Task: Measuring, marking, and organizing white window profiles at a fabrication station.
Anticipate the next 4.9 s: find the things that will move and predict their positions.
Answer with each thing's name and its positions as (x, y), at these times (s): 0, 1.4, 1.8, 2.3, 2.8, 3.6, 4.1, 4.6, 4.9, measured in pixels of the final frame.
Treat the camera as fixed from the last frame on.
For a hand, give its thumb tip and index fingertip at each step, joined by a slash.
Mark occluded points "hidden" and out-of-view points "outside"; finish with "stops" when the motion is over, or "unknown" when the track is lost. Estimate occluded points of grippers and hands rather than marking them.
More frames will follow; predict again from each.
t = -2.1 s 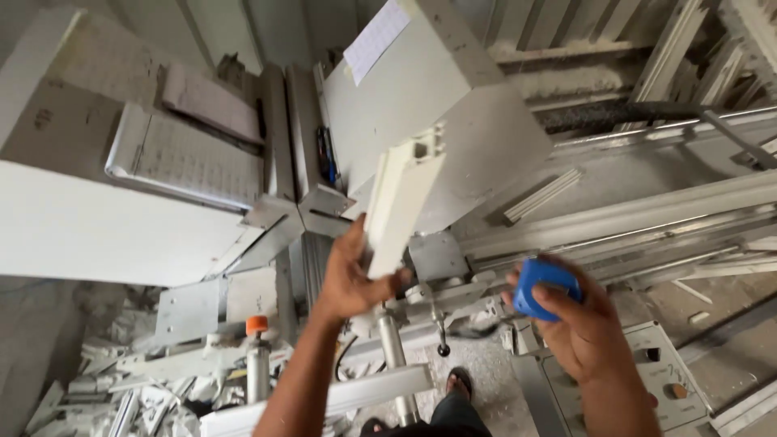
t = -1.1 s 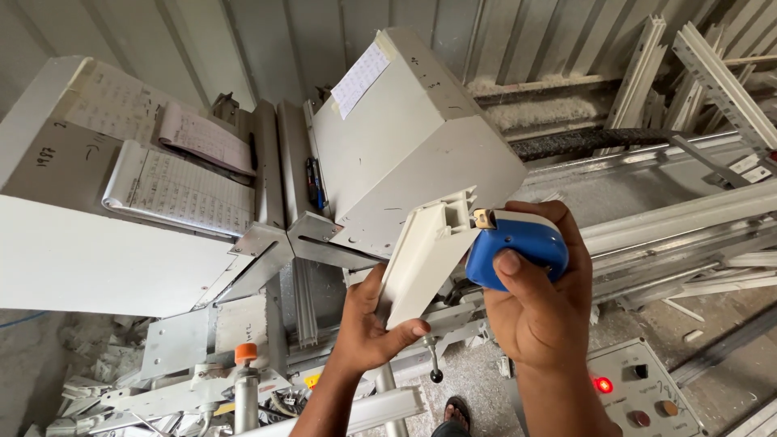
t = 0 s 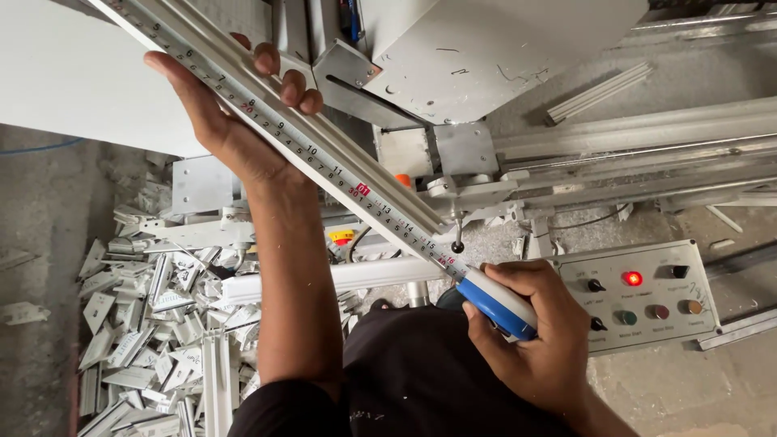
blue tape measure: (498, 303) (625, 271) (535, 275) (453, 278) (439, 280) (438, 279) (438, 278) (489, 266) (525, 254)
white mitred window profile: (273, 103) (328, 235) (322, 247) (309, 243) (313, 253) (313, 254) (313, 253) (314, 241) (323, 178)
white mitred window profile: (340, 278) (340, 278) (340, 278) (340, 278) (248, 295) (244, 299) (244, 299) (264, 303) (264, 303)
left hand: (139, 78)/(239, 57) (365, 257)/(360, 211) (354, 264)/(352, 227) (357, 313)/(325, 219) (347, 297)/(329, 230) (343, 297)/(324, 234) (350, 298)/(326, 230) (363, 257)/(328, 235) (350, 202)/(315, 163)
right hand: (469, 303)/(493, 272) (642, 262)/(632, 239) (549, 266)/(541, 241) (433, 282)/(441, 244) (416, 288)/(425, 240) (416, 288)/(422, 247) (418, 288)/(422, 245) (468, 272)/(485, 253) (512, 257)/(513, 233)

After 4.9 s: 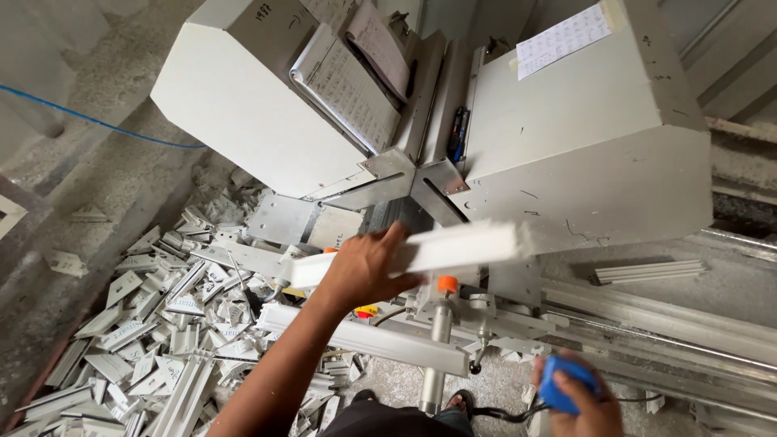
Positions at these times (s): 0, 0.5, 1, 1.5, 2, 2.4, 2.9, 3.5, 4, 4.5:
blue tape measure: (567, 384) (682, 313) (713, 314) (643, 317) (544, 432) (546, 433) (548, 425) (554, 428) (556, 427) (548, 417)
white mitred window profile: (407, 255) (545, 248) (541, 282) (522, 257) (388, 210) (380, 199) (370, 199) (369, 204) (370, 208) (355, 206)
left hand: (424, 281)/(405, 241) (526, 328)/(522, 294) (533, 355)/(514, 298) (521, 331)/(505, 294) (318, 158)/(385, 155) (301, 167)/(375, 162) (286, 175)/(360, 161) (284, 181)/(364, 166) (285, 186)/(367, 180) (287, 185)/(358, 168)
right hand: (553, 383)/(557, 359) (661, 316)/(691, 266) (693, 318)/(739, 260) (628, 326)/(662, 284) (520, 429)/(545, 398) (516, 428)/(545, 399) (518, 426)/(546, 392) (523, 426)/(549, 396) (527, 424)/(552, 394) (519, 415)/(541, 382)

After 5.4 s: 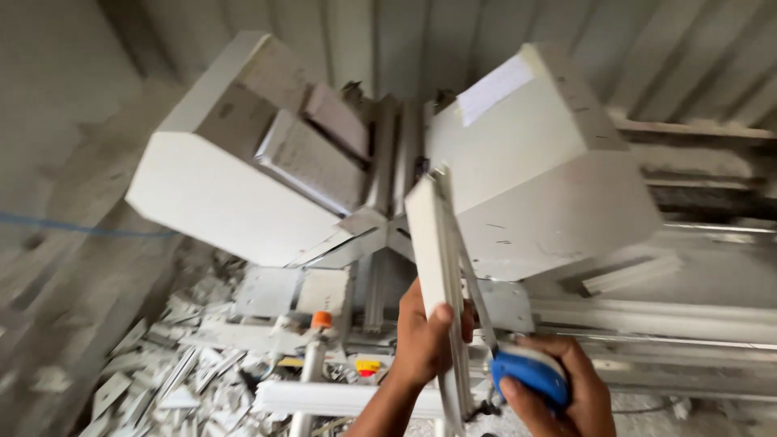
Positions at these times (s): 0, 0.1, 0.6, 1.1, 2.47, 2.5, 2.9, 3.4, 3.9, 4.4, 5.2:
blue tape measure: (531, 375) (553, 363) (691, 368) (704, 385) outside outside outside outside outside outside outside
white mitred window profile: (439, 285) (481, 297) (530, 339) (536, 351) (328, 294) (328, 294) (380, 285) (372, 427) outside outside (385, 424)
white mitred window profile: (352, 401) (352, 401) (352, 401) (352, 401) (352, 401) (352, 401) (352, 401) (352, 401) (352, 401) (361, 393) (374, 398)
left hand: (443, 309)/(460, 287) (492, 350)/(490, 311) (534, 399)/(501, 344) (542, 408)/(516, 343) (259, 287)/(330, 277) (259, 287)/(329, 278) (396, 314)/(403, 304) outside/(376, 391) (397, 435)/(417, 401) outside/(396, 408) outside/(383, 406)
right hand: (507, 381)/(520, 351) (527, 369)/(538, 335) (655, 390)/(689, 333) (676, 407)/(690, 349) outside outside outside outside outside outside/(443, 382) outside/(444, 374)

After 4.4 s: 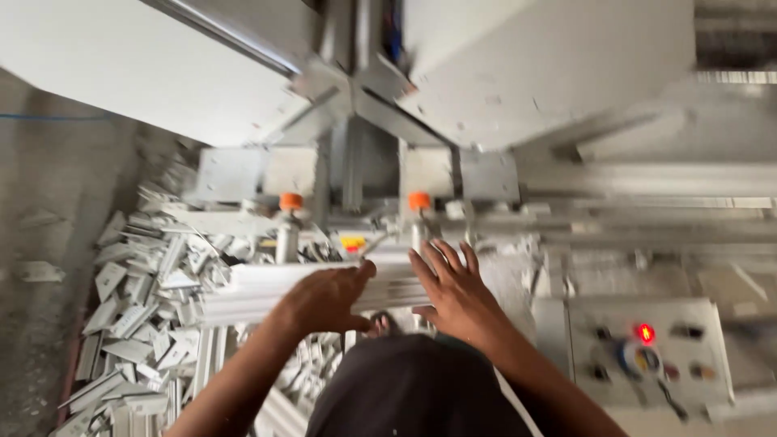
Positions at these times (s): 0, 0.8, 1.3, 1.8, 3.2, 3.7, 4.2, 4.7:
white mitred window profile: (328, 303) (358, 285) (350, 291) (338, 287) (352, 268) (356, 273) (326, 286) (343, 294)
white mitred window profile: (328, 278) (343, 276) (333, 307) (325, 295) hidden hidden hidden hidden
black marker pen: (400, 22) (400, 22) (400, 22) (400, 22) hidden outside (418, 265) (447, 286)
left hand: (371, 328)/(367, 275) (366, 300)/(355, 270) (278, 277)/(246, 256) (225, 269)/(232, 274) (381, 287)/(352, 254) (383, 290)/(354, 259) (387, 305)/(356, 257) (430, 321)/(441, 326)
right hand: (414, 313)/(415, 253) (411, 302)/(416, 242) (435, 285)/(448, 255) (437, 272)/(438, 271) outside outside (412, 275)/(414, 268) (411, 297)/(400, 301)

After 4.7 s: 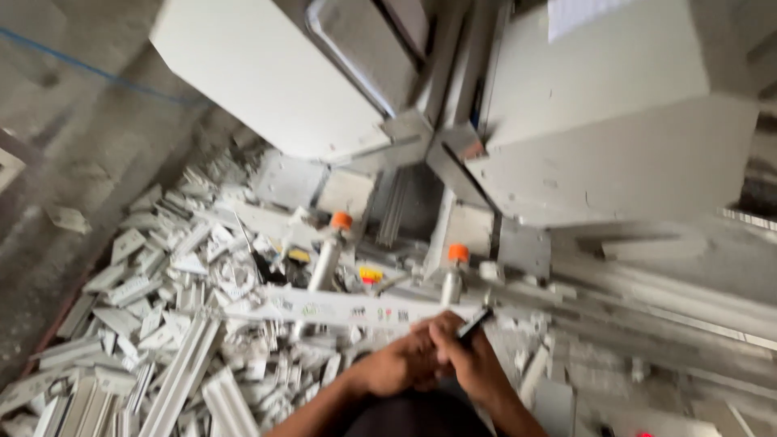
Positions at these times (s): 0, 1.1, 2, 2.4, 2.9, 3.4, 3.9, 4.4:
white mitred window profile: (364, 313) (371, 296) (365, 298) (390, 306) (428, 328) (437, 326) stops
black marker pen: (471, 325) (498, 313) (506, 317) (542, 320) (479, 325) (497, 334) stops
left hand: (446, 357)/(454, 364) (428, 325)/(420, 285) (421, 326)/(412, 286) (307, 325)/(300, 282) (388, 344)/(381, 312) (390, 350)/(376, 316) (386, 350)/(377, 317) (384, 352)/(376, 316)
right hand: (431, 329)/(417, 332) (466, 313)/(469, 307) (474, 315)/(479, 313) (502, 317)/(506, 313) (441, 328)/(449, 320) (461, 336)/(469, 333) stops

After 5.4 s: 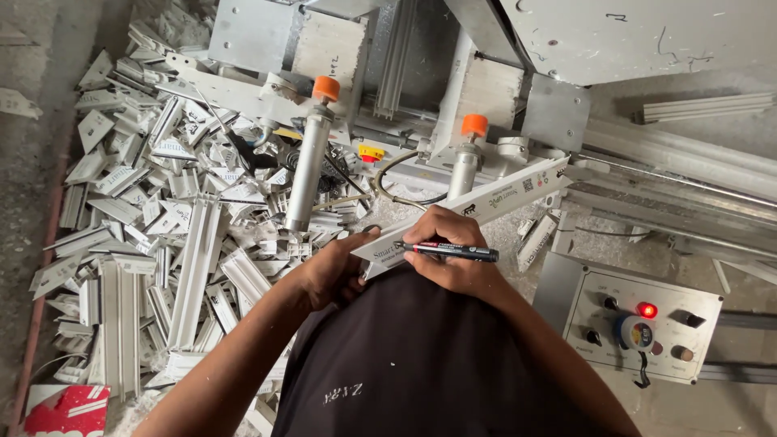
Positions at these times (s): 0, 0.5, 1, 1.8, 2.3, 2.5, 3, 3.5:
white mitred window profile: (459, 218) (456, 219) (420, 246) (420, 247) (419, 247) (418, 246) (416, 253) (382, 276)
white mitred window profile: (459, 210) (456, 210) (417, 238) (417, 239) (417, 239) (415, 238) (415, 244) (382, 262)
black marker pen: (452, 250) (456, 248) (584, 225) (578, 228) (595, 237) (582, 236) (590, 232) (498, 258)
left hand: (372, 226)/(363, 275) (367, 227)/(356, 277) (324, 241)/(321, 283) (312, 235)/(314, 279) (316, 238)/(316, 281) (315, 239)/(321, 280) (313, 250)/(317, 291) (303, 259)/(287, 235)
right hand: (409, 256)/(418, 243) (414, 251)/(422, 240) (540, 212)/(545, 207) (536, 227)/(542, 223) (550, 225)/(557, 224) (539, 227)/(548, 224) (550, 215)/(554, 208) (475, 278)/(485, 238)

